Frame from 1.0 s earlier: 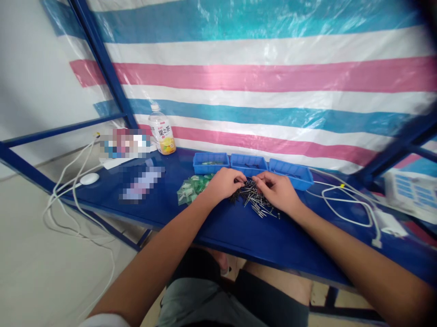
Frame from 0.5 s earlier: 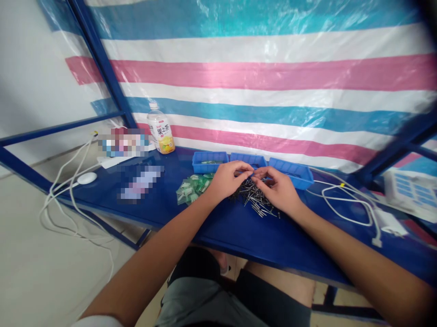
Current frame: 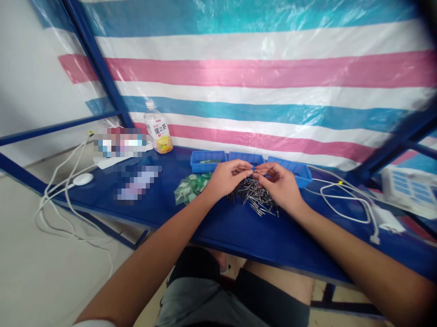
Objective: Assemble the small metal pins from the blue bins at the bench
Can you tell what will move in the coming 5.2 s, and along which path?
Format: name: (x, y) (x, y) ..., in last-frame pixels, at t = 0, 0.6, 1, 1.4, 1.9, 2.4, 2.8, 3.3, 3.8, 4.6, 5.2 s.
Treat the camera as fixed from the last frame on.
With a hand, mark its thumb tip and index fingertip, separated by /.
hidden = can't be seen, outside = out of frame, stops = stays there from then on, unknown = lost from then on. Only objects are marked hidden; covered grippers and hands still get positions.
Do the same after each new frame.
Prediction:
left hand: (252, 173)/(253, 170) (249, 175)/(255, 166) (249, 174)/(253, 172) (255, 177)/(260, 176) (250, 171)/(252, 169) (244, 186)/(246, 182) (242, 183)/(246, 180) (240, 178)/(245, 177) (240, 176)/(245, 171) (239, 170)/(246, 164) (245, 174)/(252, 163)
right hand: (253, 176)/(257, 170) (254, 176)/(257, 166) (254, 176)/(253, 170) (256, 176)/(251, 173) (254, 173)/(252, 173) (258, 166)/(258, 177) (257, 170)/(255, 180) (256, 171)/(255, 180) (255, 171)/(255, 180) (254, 172)/(255, 180) (253, 175)/(252, 172)

